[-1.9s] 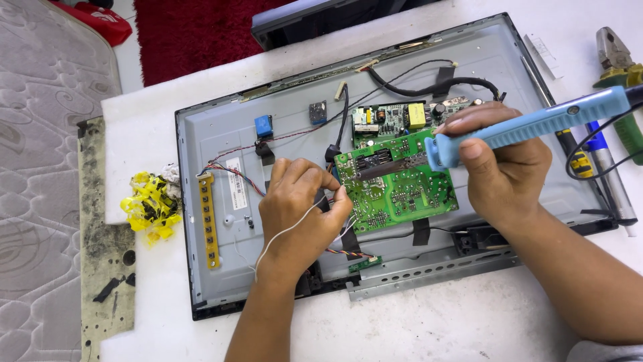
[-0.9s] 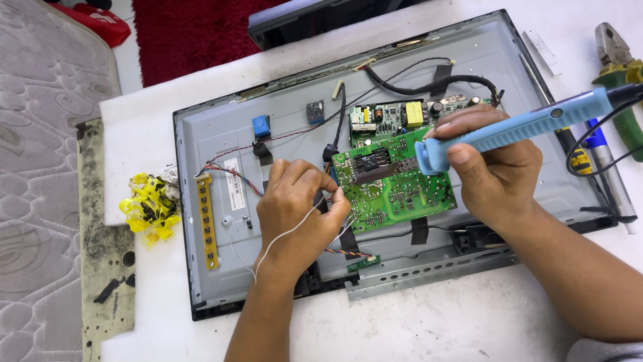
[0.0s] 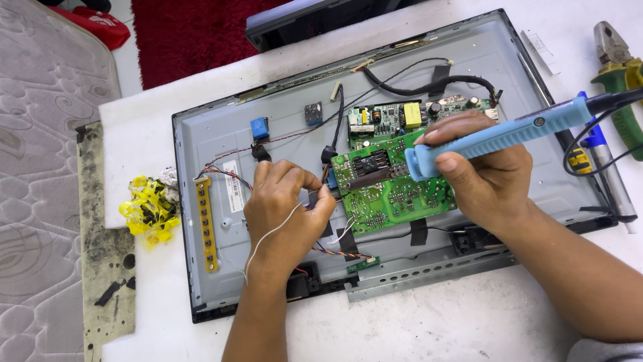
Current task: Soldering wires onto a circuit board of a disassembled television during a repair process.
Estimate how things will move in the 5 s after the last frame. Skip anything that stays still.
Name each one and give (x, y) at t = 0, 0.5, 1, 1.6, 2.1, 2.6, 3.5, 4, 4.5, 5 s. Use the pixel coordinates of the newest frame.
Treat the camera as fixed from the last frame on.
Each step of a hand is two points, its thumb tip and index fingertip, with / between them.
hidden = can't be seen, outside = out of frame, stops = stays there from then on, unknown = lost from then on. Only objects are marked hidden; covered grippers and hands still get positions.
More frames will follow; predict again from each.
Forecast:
light blue soldering iron: (477, 144) (481, 142) (486, 142) (486, 139) (480, 141) (483, 140) (486, 137) (485, 137) (511, 121) (503, 127)
silver solder wire: (269, 233) (270, 234) (270, 234) (270, 233) (272, 234) (269, 232) (272, 231) (271, 232) (292, 244) (302, 244)
left hand: (318, 189)/(315, 194) (329, 194)/(323, 199) (327, 195)/(323, 200) (321, 192)/(319, 196) (321, 191)/(319, 194) (323, 191)/(319, 197) (324, 187)/(320, 192) (320, 187)/(316, 188) (344, 194)/(344, 200) (340, 194)/(341, 197)
right hand: (441, 157)/(432, 143) (444, 155)/(435, 140) (449, 154)/(438, 139) (449, 152)/(437, 138) (444, 153)/(434, 140) (446, 153)/(434, 139) (449, 151)/(439, 135) (448, 149)/(437, 137) (480, 128)/(460, 120) (471, 135)/(454, 125)

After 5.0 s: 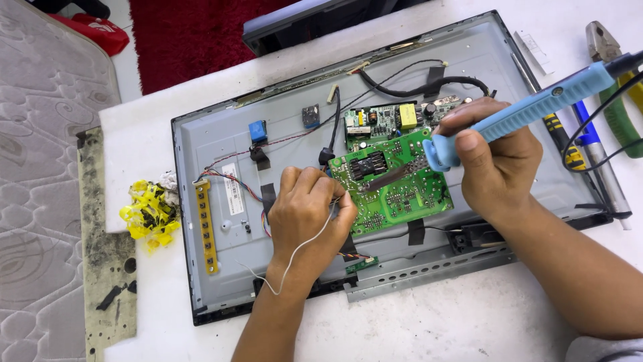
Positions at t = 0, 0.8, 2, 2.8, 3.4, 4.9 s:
light blue soldering iron: (494, 127) (505, 124) (505, 124) (503, 126) (505, 125) (520, 115)
left hand: (338, 195)/(338, 198) (332, 190)/(332, 196) (342, 193)/(344, 198) (354, 200)/(351, 204) (344, 194)/(344, 200) (352, 198)/(352, 203)
right hand: (464, 135)/(447, 126) (474, 131)/(456, 121) (474, 133)/(456, 123) (474, 135)/(454, 123) (475, 135)/(455, 123) (490, 121)/(467, 111)

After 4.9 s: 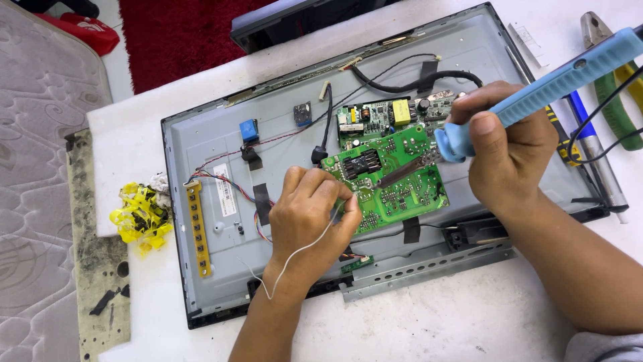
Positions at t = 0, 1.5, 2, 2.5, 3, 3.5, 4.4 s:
light blue soldering iron: (514, 109) (505, 109) (482, 128) (468, 135) (480, 127) (527, 100) (484, 118)
silver solder wire: (297, 251) (278, 239) (279, 242) (279, 242) (277, 242) (268, 240) (261, 213)
left hand: (345, 196)/(345, 201) (336, 194)/(336, 198) (341, 212)/(340, 216) (339, 212)/(336, 216) (333, 204)/(331, 209) (321, 188)/(320, 192) (317, 168)/(313, 173)
right hand: (484, 115)/(461, 105) (478, 117)/(455, 107) (456, 136)/(437, 127) (443, 145)/(427, 134) (455, 135)/(437, 126) (496, 109)/(472, 96) (441, 131)/(439, 112)

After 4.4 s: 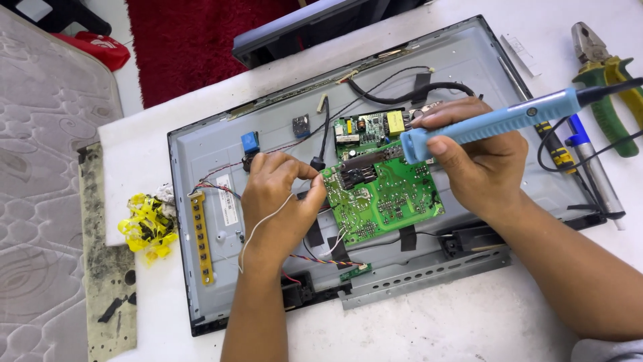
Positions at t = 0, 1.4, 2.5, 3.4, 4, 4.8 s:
light blue soldering iron: (470, 130) (475, 138) (475, 139) (473, 138) (469, 143) (473, 139)
left hand: (315, 178)/(311, 183) (319, 184)/(317, 186) (322, 184)/(319, 188) (321, 189)/(318, 193) (327, 194)/(324, 197) (321, 192)/(319, 193)
right hand: (430, 142)/(428, 124) (431, 149)/(428, 136) (433, 150)/(430, 137) (431, 150)/(429, 139) (429, 157)/(424, 141) (434, 151)/(428, 139)

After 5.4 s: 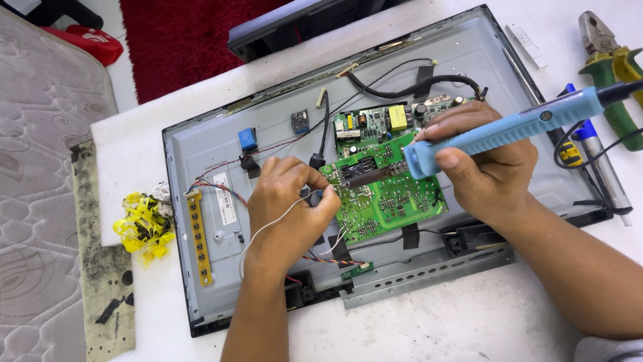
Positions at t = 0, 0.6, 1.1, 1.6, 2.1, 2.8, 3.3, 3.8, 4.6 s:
light blue soldering iron: (479, 139) (488, 132) (470, 140) (465, 140) (471, 138) (479, 134) (569, 78) (533, 96) (529, 103)
silver solder wire: (265, 226) (267, 227) (259, 221) (259, 222) (260, 227) (253, 224) (301, 228) (302, 215) (308, 213)
left hand: (323, 191)/(323, 195) (320, 188)/(319, 192) (316, 186)/(313, 192) (315, 185)/(311, 190) (302, 181)/(301, 184) (298, 183)/(297, 187) (334, 173)/(330, 175) (344, 163)/(344, 167) (351, 161)/(348, 162)
right hand: (439, 153)/(430, 141) (446, 144)/(437, 130) (427, 154)/(425, 138) (422, 156)/(422, 140) (425, 152)/(426, 133) (432, 151)/(432, 132) (531, 81)/(501, 75) (499, 99)/(484, 91) (491, 109)/(474, 97)

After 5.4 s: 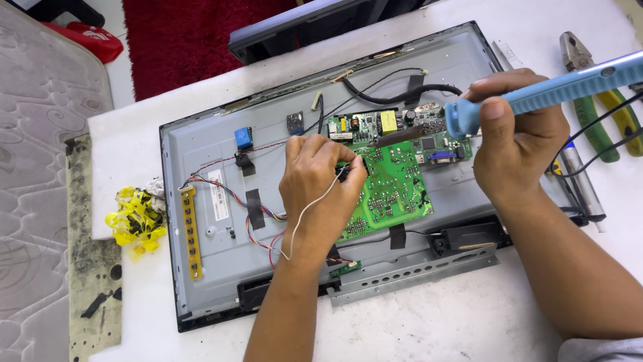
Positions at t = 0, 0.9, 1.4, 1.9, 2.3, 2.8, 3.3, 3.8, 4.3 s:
light blue soldering iron: (529, 99) (521, 105) (524, 105) (515, 109) (518, 110) (523, 110) (513, 114) (525, 110) (517, 112)
silver solder wire: (303, 211) (319, 213) (320, 214) (320, 211) (322, 212) (319, 213) (322, 213) (319, 212) (313, 212)
left hand: (351, 160)/(350, 164) (346, 155)/(341, 159) (361, 158)/(356, 165) (352, 164)/(351, 166) (349, 160)/(345, 163) (358, 167)/(355, 169) (359, 166)/(356, 168) (350, 161)/(345, 163) (363, 169)/(358, 173)
right hand: (495, 101)/(478, 90) (485, 108)/(472, 98) (489, 109)/(475, 96) (477, 114)/(468, 102) (478, 115)/(470, 103) (484, 117)/(473, 102) (472, 119)/(464, 106) (486, 114)/(475, 101) (478, 118)/(467, 104)

